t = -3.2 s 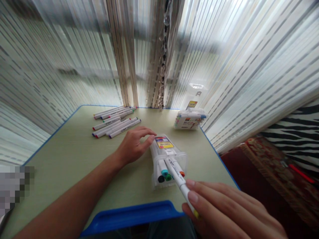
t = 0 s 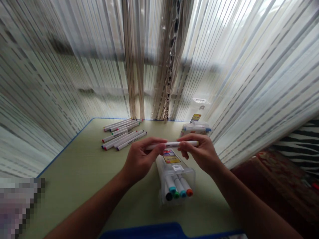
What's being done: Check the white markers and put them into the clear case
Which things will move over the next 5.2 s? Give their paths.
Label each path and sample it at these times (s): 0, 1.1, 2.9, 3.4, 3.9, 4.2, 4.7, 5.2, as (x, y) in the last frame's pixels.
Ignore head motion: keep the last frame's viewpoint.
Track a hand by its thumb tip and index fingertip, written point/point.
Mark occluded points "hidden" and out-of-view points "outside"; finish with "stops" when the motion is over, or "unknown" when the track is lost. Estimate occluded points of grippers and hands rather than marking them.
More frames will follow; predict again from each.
white marker with yellow ends: (173, 145) (168, 144) (179, 147) (182, 169) (186, 202) (183, 191) (180, 184) (179, 178)
left hand: (167, 146)/(168, 143) (169, 152)/(171, 142) (154, 136)/(158, 136) (154, 138)/(157, 138) (155, 141)/(157, 140) stops
right hand: (179, 144)/(177, 144) (176, 139)/(174, 141) (200, 159)/(198, 151) unknown

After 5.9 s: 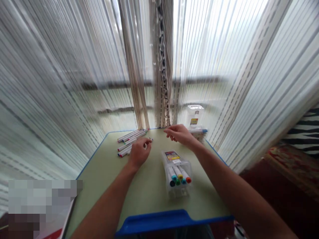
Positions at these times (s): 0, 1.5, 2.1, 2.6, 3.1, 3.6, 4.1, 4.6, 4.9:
white marker with purple ends: (142, 145) (169, 129) (170, 138) (172, 139) (175, 138) (172, 141) (171, 137) stops
left hand: (149, 144)/(151, 143) (163, 132)/(163, 131) (158, 138)/(161, 137) (166, 144)/(164, 142) (161, 139)/(163, 138) (167, 145)/(163, 143) (163, 141)/(163, 138) (156, 138)/(161, 137) (158, 140)/(161, 137)
right hand: (164, 130)/(167, 136) (181, 123)/(178, 129) (184, 140)/(179, 138) (179, 143)/(179, 140) (180, 142)/(180, 138) (179, 143)/(179, 141) (182, 139)/(180, 137) (188, 137)/(180, 133) (185, 138)/(180, 135)

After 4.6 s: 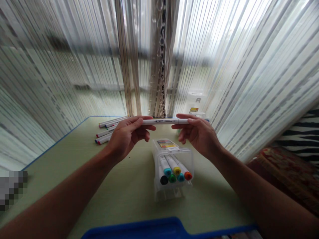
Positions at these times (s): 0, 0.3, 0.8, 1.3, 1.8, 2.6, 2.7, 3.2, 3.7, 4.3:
white marker with purple ends: (165, 121) (166, 122) (167, 126) (166, 123) (166, 122) (166, 128) (166, 128) (165, 124) (165, 124) (166, 128)
left hand: (145, 120)/(153, 120) (148, 121)/(153, 120) (160, 132)/(156, 127) (152, 122)/(153, 120) (147, 118)/(152, 120) (160, 132)/(155, 130) (159, 132)/(155, 129) (152, 122)/(153, 123) (145, 118)/(152, 122) (158, 130)/(154, 128)
right hand: (187, 121)/(177, 117) (183, 122)/(177, 119) (178, 126)/(177, 124) (184, 120)/(177, 119) (186, 122)/(178, 119) (176, 128)/(177, 126) (176, 128)/(177, 127) (181, 122)/(177, 122) (188, 122)/(178, 121) (177, 126)/(177, 125)

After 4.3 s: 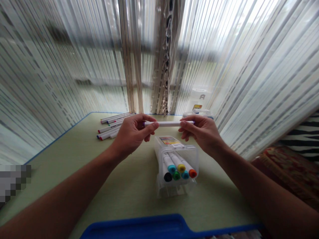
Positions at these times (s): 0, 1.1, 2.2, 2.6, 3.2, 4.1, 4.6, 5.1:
left hand: (162, 127)/(157, 124) (149, 114)/(154, 117) (159, 123)/(157, 121) (151, 117)/(155, 118) (154, 121)/(156, 119) (159, 123)/(157, 122) (151, 117)/(155, 118) (160, 124)/(157, 123)
right hand: (181, 123)/(180, 122) (191, 117)/(182, 117) (183, 121)/(181, 121) (186, 119)/(181, 119) (188, 118)/(181, 118) (184, 119)/(180, 120) (190, 120)/(182, 118) (183, 121)/(181, 120)

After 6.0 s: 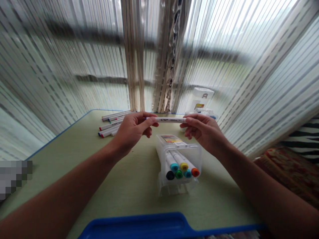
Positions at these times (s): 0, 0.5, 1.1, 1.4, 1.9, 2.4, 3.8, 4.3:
left hand: (159, 120)/(158, 118) (152, 117)/(158, 117) (154, 117)/(157, 118) (162, 122)/(159, 121) (164, 126)/(160, 124) (161, 120)/(159, 120) (162, 123)/(160, 119) (167, 128)/(165, 119)
right hand: (185, 120)/(184, 120) (192, 119)/(185, 117) (191, 119)/(184, 117) (185, 120)/(183, 119) (182, 124)/(182, 123) (185, 119)/(182, 119) (183, 122)/(181, 120) (180, 125)/(177, 122)

